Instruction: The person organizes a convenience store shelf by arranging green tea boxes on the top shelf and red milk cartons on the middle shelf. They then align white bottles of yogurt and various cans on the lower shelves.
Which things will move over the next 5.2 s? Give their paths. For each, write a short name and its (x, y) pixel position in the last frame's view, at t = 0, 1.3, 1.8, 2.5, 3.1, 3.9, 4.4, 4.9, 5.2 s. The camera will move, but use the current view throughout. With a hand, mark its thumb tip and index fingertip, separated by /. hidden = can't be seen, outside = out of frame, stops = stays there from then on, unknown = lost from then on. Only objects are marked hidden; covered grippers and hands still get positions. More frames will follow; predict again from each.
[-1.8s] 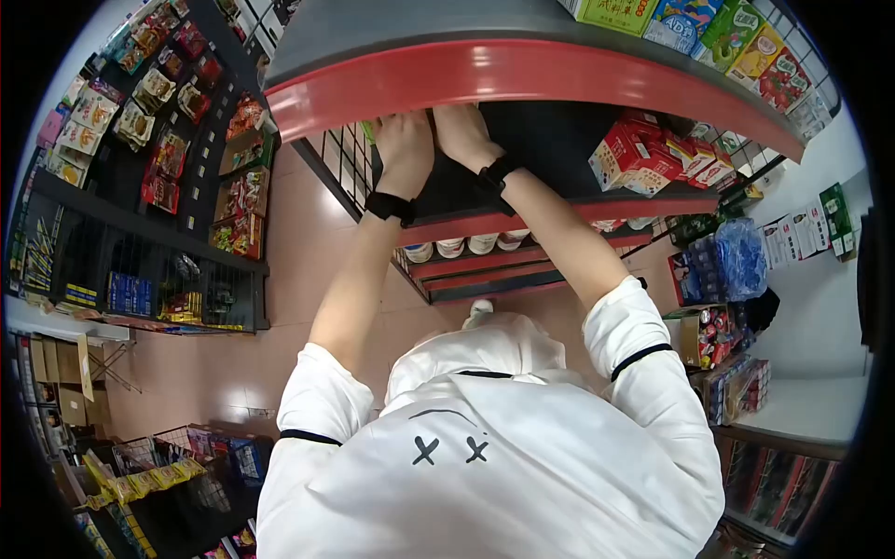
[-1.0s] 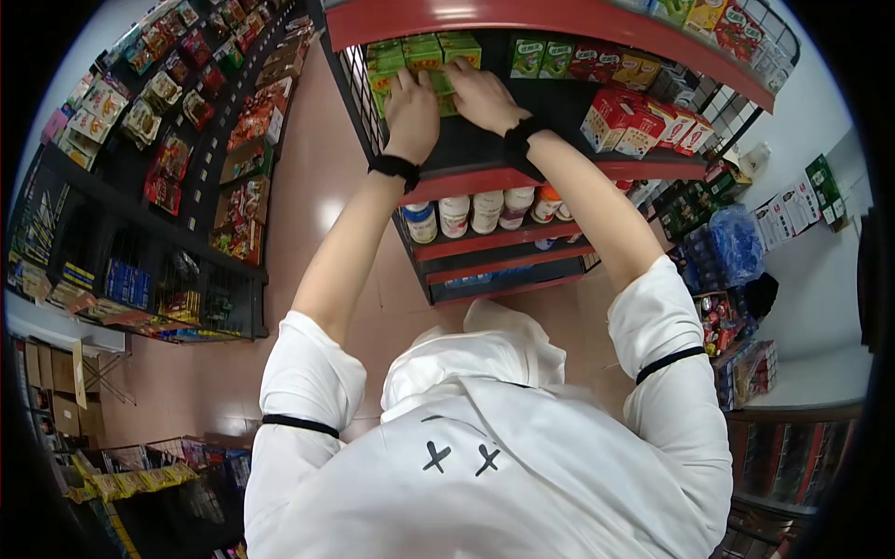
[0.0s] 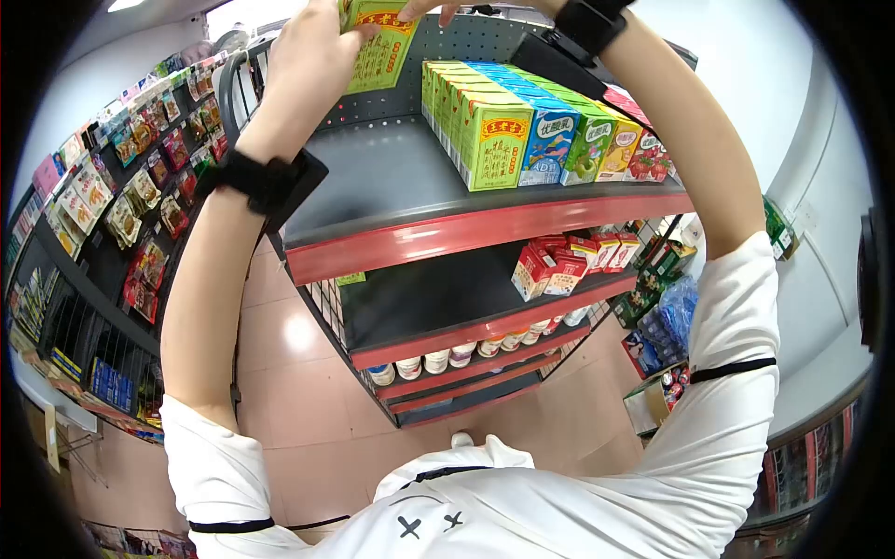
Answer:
green tea box: (375, 42) (403, 96) hidden hidden hidden (395, 106) hidden hidden hidden
green tea box: hidden hidden hidden (394, 253) (402, 276) (414, 311) (403, 116) (403, 86) (407, 98)
left hand: (351, 32)/outside (405, 81)/(388, 90) (389, 121)/(387, 107) (386, 322)/(379, 299) unknown
right hand: (407, 19)/outside (423, 66)/(417, 63) (418, 14)/(407, 15) (388, 294)/(383, 285) unknown

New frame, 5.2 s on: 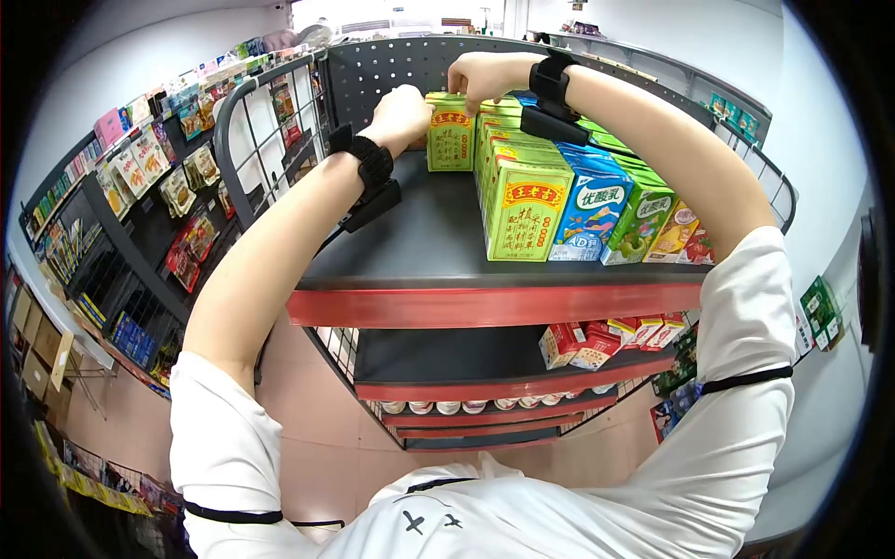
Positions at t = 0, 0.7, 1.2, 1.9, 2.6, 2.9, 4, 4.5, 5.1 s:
green tea box: (449, 134) (438, 161) (438, 161) (438, 161) (438, 161) hidden hidden hidden hidden
green tea box: hidden hidden (410, 315) (435, 274) (438, 438) (405, 225) (454, 149) (453, 148) hidden
left hand: (429, 106)/(422, 112) (360, 166)/(357, 132) (413, 381)/(420, 361) (419, 285)/(421, 260) (430, 435)/(432, 394) (358, 210)/(353, 130) (441, 125)/(430, 110) (440, 137)/(416, 130) (413, 409)/(431, 394)
right hand: (470, 117)/(454, 93) (486, 70)/(477, 72) (450, 402)/(454, 400) (446, 280)/(450, 249) (459, 442)/(458, 398) (416, 241)/(427, 148) (469, 136)/(468, 108) (470, 139)/(480, 109) (279, 345)/(305, 342)

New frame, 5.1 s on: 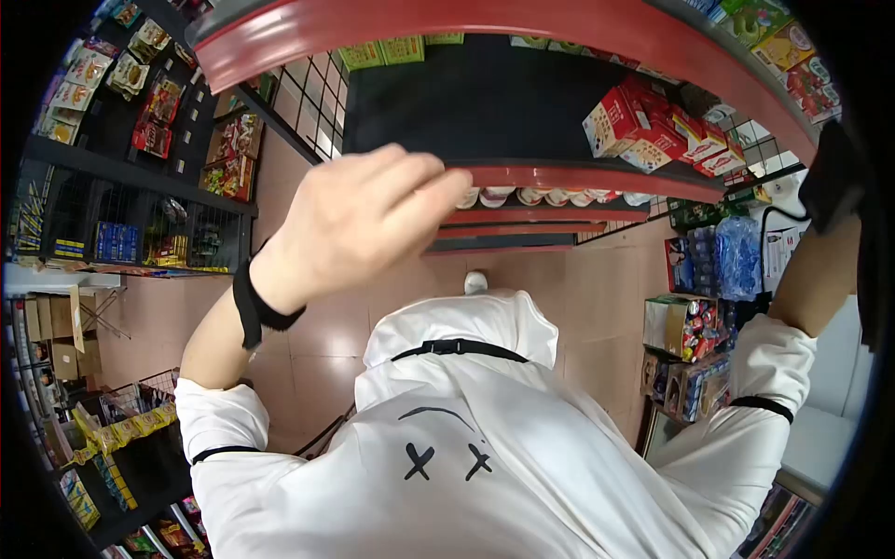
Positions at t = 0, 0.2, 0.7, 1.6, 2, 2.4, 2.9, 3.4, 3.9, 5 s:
green tea box: (445, 38) (445, 38) hidden hidden (522, 122) outside outside outside outside hidden
left hand: (425, 194)/(454, 165) (438, 160)/(454, 136) (428, 9)/outside (447, 46)/(455, 26) (487, 147)/(507, 83) unknown
right hand: (109, 103)/(177, 80) (597, 236)/(576, 222) (477, 26)/(483, 20) outside (533, 143)/(534, 103) unknown

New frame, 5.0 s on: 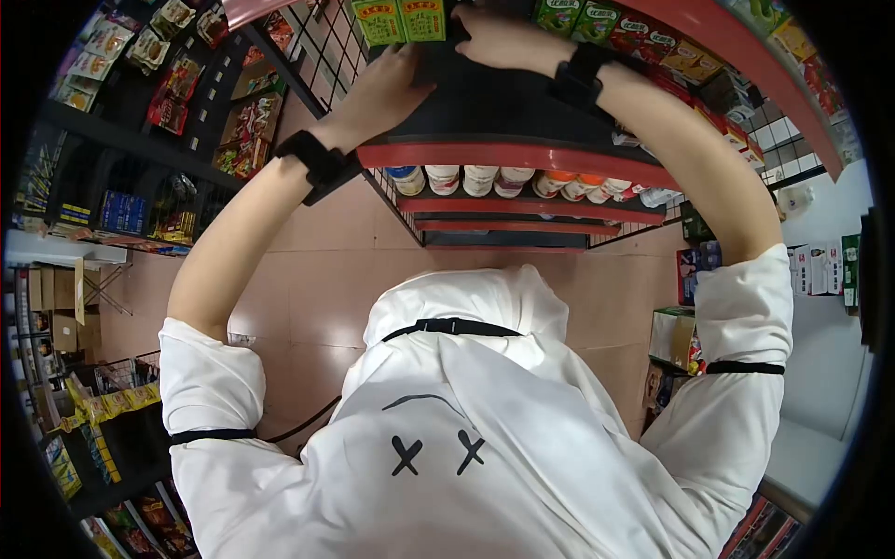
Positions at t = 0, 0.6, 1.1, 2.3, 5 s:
left hand: (425, 78)/(427, 49) (404, 17)/outside (404, 20)/outside unknown
right hand: (463, 38)/(456, 20) (436, 5)/outside (434, 16)/outside unknown

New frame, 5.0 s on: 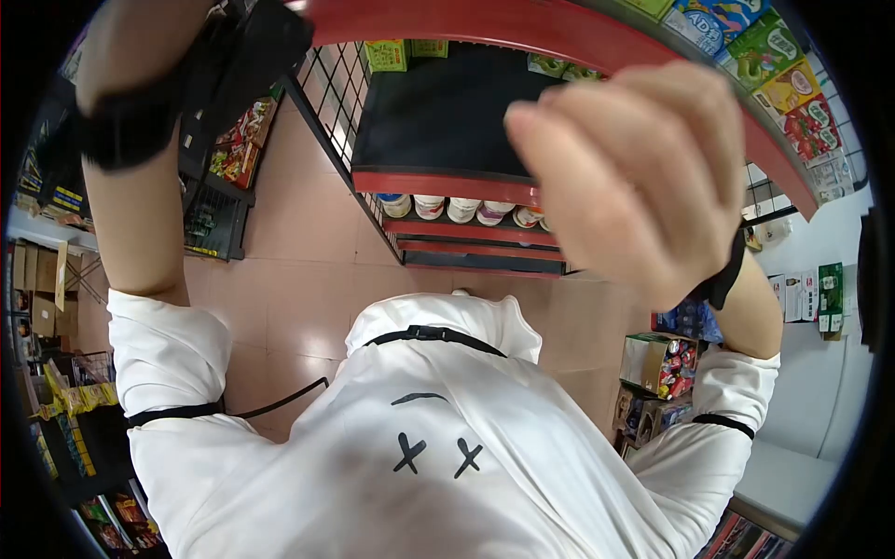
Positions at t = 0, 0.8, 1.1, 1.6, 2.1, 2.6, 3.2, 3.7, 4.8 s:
green tea box: (429, 48) (439, 39) (433, 36) (451, 72) (490, 162) outside outside outside outside

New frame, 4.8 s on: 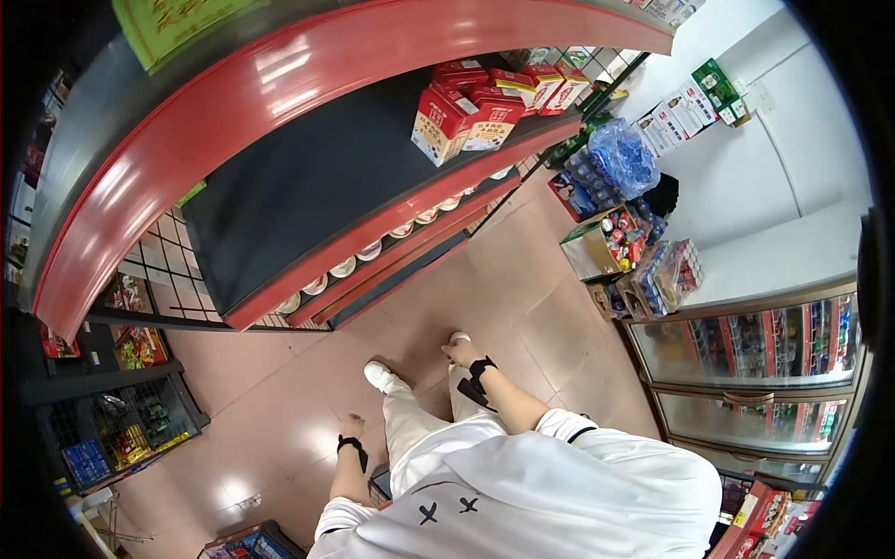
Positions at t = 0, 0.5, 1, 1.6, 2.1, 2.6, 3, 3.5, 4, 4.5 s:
red milk carton: (442, 123) (442, 123) (442, 123) (442, 123) (442, 123) (448, 121) (444, 125) (422, 126) (401, 125) (399, 127)
left hand: (362, 418)/(359, 416) (420, 372)/(416, 369) (430, 348)/(423, 345) (446, 237)/(441, 230) (487, 147)/(471, 104) (466, 137)/(445, 78) (453, 138)/(441, 79) (440, 137)/(417, 82) (408, 147)/(383, 87) (409, 135)/(379, 96)
right hand: (439, 347)/(445, 350) (514, 319)/(512, 321) (517, 317)/(517, 321) (500, 218)/(497, 216) (518, 144)/(536, 124) (503, 133)/(521, 106) (505, 130)/(524, 105) (502, 133)/(517, 107) (519, 128)/(534, 99) (513, 125)/(524, 88)

